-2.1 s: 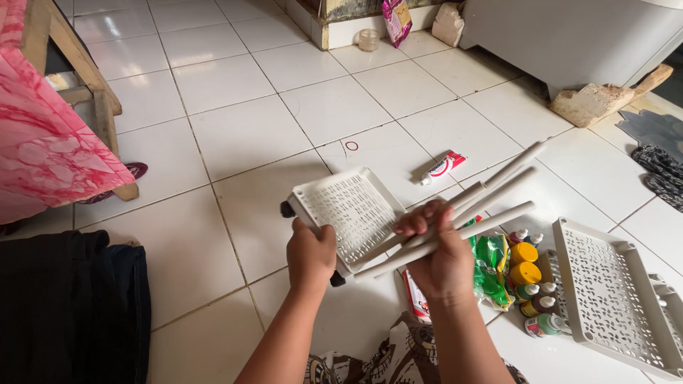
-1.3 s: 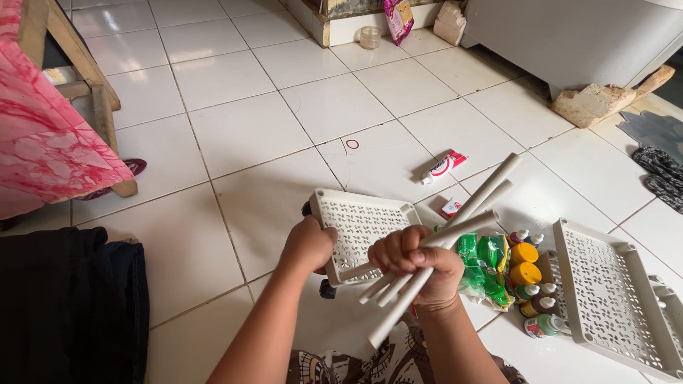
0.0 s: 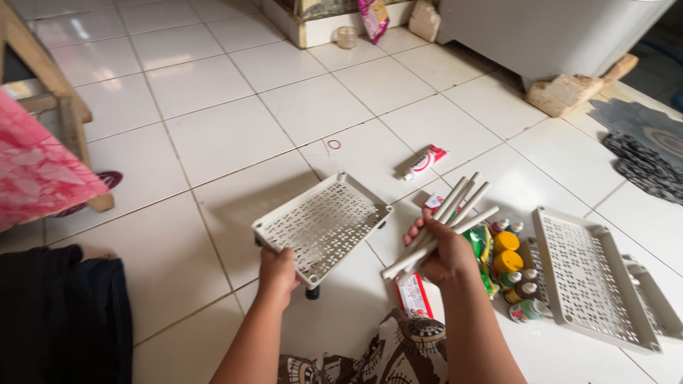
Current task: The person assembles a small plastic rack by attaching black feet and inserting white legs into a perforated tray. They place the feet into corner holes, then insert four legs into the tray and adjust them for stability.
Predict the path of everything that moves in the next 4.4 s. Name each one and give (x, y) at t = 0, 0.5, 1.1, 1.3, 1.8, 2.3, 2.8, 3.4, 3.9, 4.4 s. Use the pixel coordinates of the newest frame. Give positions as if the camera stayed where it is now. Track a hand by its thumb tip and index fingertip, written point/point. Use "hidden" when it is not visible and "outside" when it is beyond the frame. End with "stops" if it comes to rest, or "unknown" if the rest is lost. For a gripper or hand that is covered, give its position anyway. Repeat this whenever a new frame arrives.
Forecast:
white perforated plastic tray: (323, 226) (322, 228) (323, 228) (322, 227) (330, 227) (351, 196) (344, 194) (355, 192) (356, 193) (348, 194)
bunch of white plastic legs: (443, 226) (590, 252) (586, 283) (590, 288) (631, 300) stops
black caster wheel: (313, 292) (313, 293) (315, 293) (312, 292) (319, 295) (360, 248) (351, 247) (350, 244) (349, 255) (352, 249)
black caster wheel: (382, 224) (386, 220) (387, 220) (387, 219) (392, 222) (384, 157) (371, 150) (388, 157) (391, 159) (380, 157)
black caster wheel: (259, 241) hidden hidden hidden hidden hidden (335, 282) hidden hidden hidden
left hand: (291, 248)/(287, 239) (288, 260)/(286, 252) (289, 263)/(283, 255) (288, 264)/(278, 254) (307, 289)/(315, 279) (346, 242)/(340, 233) (332, 233)/(334, 226) (337, 229)/(337, 221) (338, 231)/(339, 222) (340, 235)/(337, 225)
right hand: (429, 214)/(421, 213) (563, 251)/(567, 254) (574, 287)/(603, 275) (572, 287)/(604, 274) (529, 269)/(540, 260) (411, 240)/(412, 235) (356, 237)/(352, 237) (346, 242)/(347, 236) (350, 242)/(343, 249) (350, 245)/(346, 243)

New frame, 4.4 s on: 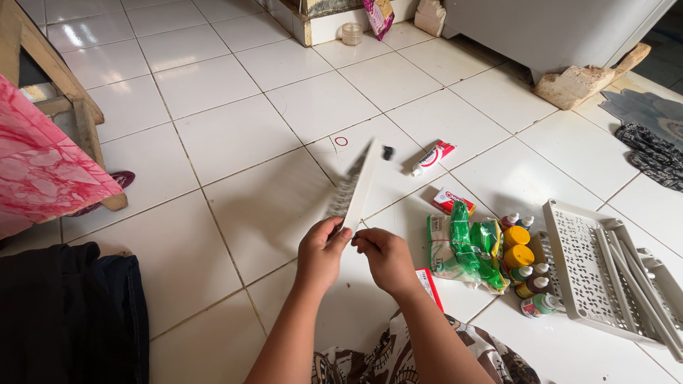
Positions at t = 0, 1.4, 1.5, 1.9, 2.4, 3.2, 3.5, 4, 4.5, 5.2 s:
white perforated plastic tray: (355, 190) (350, 213) stops
black caster wheel: (361, 244) (379, 251) (378, 249) (380, 248) (381, 238) (370, 235) (370, 238) (383, 247) (450, 288) (452, 299)
black caster wheel: (387, 153) (410, 200) hidden hidden hidden hidden hidden hidden hidden (417, 206)
left hand: (348, 230)/(345, 222) (345, 277)/(347, 269) (343, 285)/(347, 274) (366, 247)/(363, 225) (348, 234)/(352, 231) (350, 235)/(351, 230) (355, 241)/(356, 232) (364, 260)/(360, 243) (339, 283)/(344, 279) (319, 240)/(317, 244)
right hand: (358, 241)/(355, 239) (372, 241)/(366, 240) (372, 242)/(368, 240) (369, 247)/(367, 242) (371, 245)/(370, 225) (369, 244)/(369, 226) (369, 245)/(369, 231) (379, 253)/(380, 240) (446, 282)/(443, 282) (442, 254)/(446, 256)

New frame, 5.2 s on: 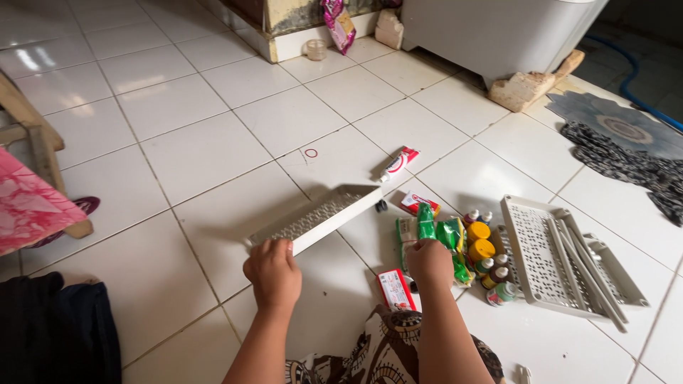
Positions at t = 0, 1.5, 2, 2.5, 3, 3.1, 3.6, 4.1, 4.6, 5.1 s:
white perforated plastic tray: (317, 219) (256, 285) (256, 273) (312, 227) (314, 251) (320, 250) (327, 248) (327, 251) (318, 258) (307, 250)
black caster wheel: (381, 206) (352, 246) (359, 252) (393, 242) (376, 246) (375, 249) hidden hidden hidden (378, 254)
black caster wheel: hidden (340, 270) (335, 250) (374, 206) (364, 224) (365, 228) (364, 235) (378, 232) (375, 236) (374, 239)
black caster wheel: hidden (218, 335) (262, 307) (305, 279) (336, 279) (335, 281) (337, 283) (336, 286) (335, 288) (330, 275)
left hand: (290, 246)/(289, 250) (321, 255)/(318, 227) (313, 235)/(298, 219) (297, 229)/(290, 221) (314, 246)/(307, 219) (329, 251)/(326, 224) (330, 252)/(340, 211) (331, 251)/(341, 209) (327, 252)/(338, 212) (317, 231)/(321, 193)
right hand: (409, 249)/(413, 251) (342, 243)/(346, 240) (365, 239)/(357, 237) (399, 214)/(386, 214) (375, 220)/(367, 221) (375, 216)/(364, 222) (365, 224)/(360, 227) (367, 228)/(368, 227) (365, 229)/(371, 227) (377, 226)/(371, 234)

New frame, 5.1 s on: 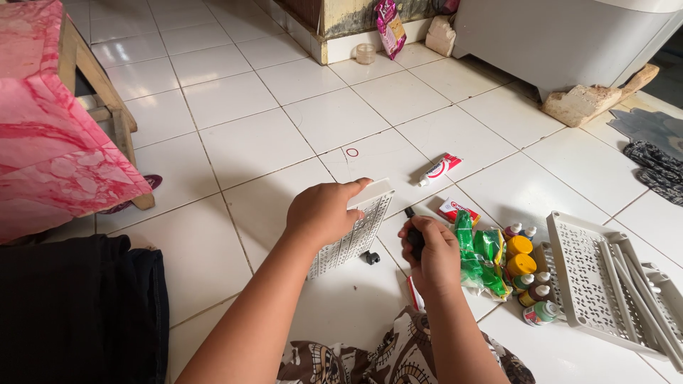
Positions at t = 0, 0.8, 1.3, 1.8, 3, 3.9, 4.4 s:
white perforated plastic tray: (350, 233) (355, 213) (353, 208) (349, 217) (333, 239) (335, 253) (339, 250)
black caster wheel: (416, 247) (396, 238) (391, 242) (412, 237) (454, 297) stops
black caster wheel: (413, 233) (373, 227) (370, 228) (397, 229) (450, 287) stops
black caster wheel: (370, 257) hidden hidden hidden (401, 215) (399, 287) (405, 282)
left hand: (361, 217)/(366, 182) (348, 234)/(379, 211) (354, 235)/(376, 210) (351, 236)/(380, 200) (281, 278)/(289, 257) (364, 284)/(368, 265) (372, 274)/(371, 275)
right hand: (418, 220)/(411, 227) (372, 238)/(372, 229) (365, 238)/(381, 216) (390, 239)/(398, 222) (479, 277)/(495, 287) (447, 258)/(452, 259) (421, 264)/(423, 259)

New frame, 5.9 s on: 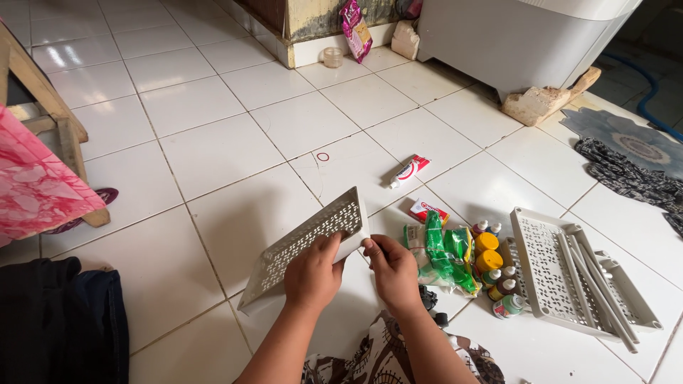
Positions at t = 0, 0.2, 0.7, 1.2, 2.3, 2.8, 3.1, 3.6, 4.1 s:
white perforated plastic tray: (304, 247) (305, 246) (308, 253) (307, 261) (287, 296) (285, 287) (282, 283) (275, 276) (266, 308)
black caster wheel: (372, 250) (371, 246) (370, 245) (368, 245) (368, 264) (363, 260) (361, 262) (368, 286) (358, 260)
left hand: (338, 260)/(338, 235) (339, 256)/(336, 229) (347, 251)/(338, 237) (347, 254)/(339, 236) (323, 276)/(334, 264) (321, 268)/(333, 256) (316, 267)/(334, 248) (320, 273)/(333, 248) (316, 275)/(322, 272)
right hand: (366, 242)/(363, 244) (369, 242)/(368, 237) (372, 240)/(374, 235) (368, 242)/(362, 256) (360, 266)/(369, 271) (359, 259)/(365, 267) (356, 261)/(359, 273) (358, 261)/(355, 275) (357, 259)/(362, 263)

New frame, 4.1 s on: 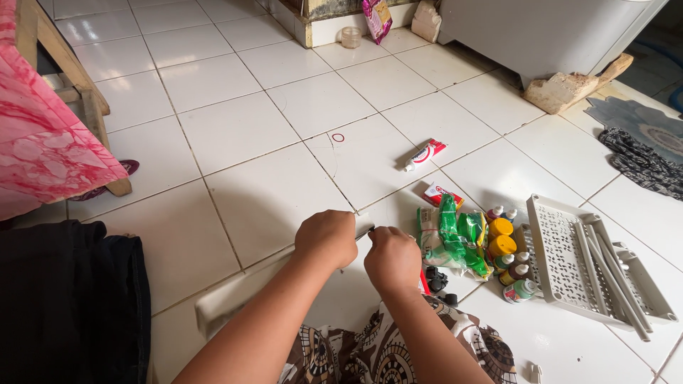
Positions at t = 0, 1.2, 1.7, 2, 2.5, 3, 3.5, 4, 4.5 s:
white perforated plastic tray: (283, 274) (307, 276) (315, 263) (318, 257) (365, 201) (358, 214) (324, 244) (296, 249) (296, 225)
black caster wheel: (374, 234) (378, 303) stops
left hand: (332, 246)/(337, 244) (344, 263)/(336, 246) (372, 215)/(358, 217) (365, 206)/(355, 224) (348, 210)/(346, 228) (364, 210)/(366, 175) (365, 234)/(363, 206) (347, 244)/(351, 219) (346, 234)/(357, 211)
right hand: (372, 233)/(376, 238) (394, 225)/(378, 222) (378, 225)/(367, 229) (372, 224)/(364, 226) (360, 230)/(366, 234) (409, 219)/(398, 220) (421, 210)/(409, 214) (383, 233)/(367, 243) (373, 235)/(373, 245)

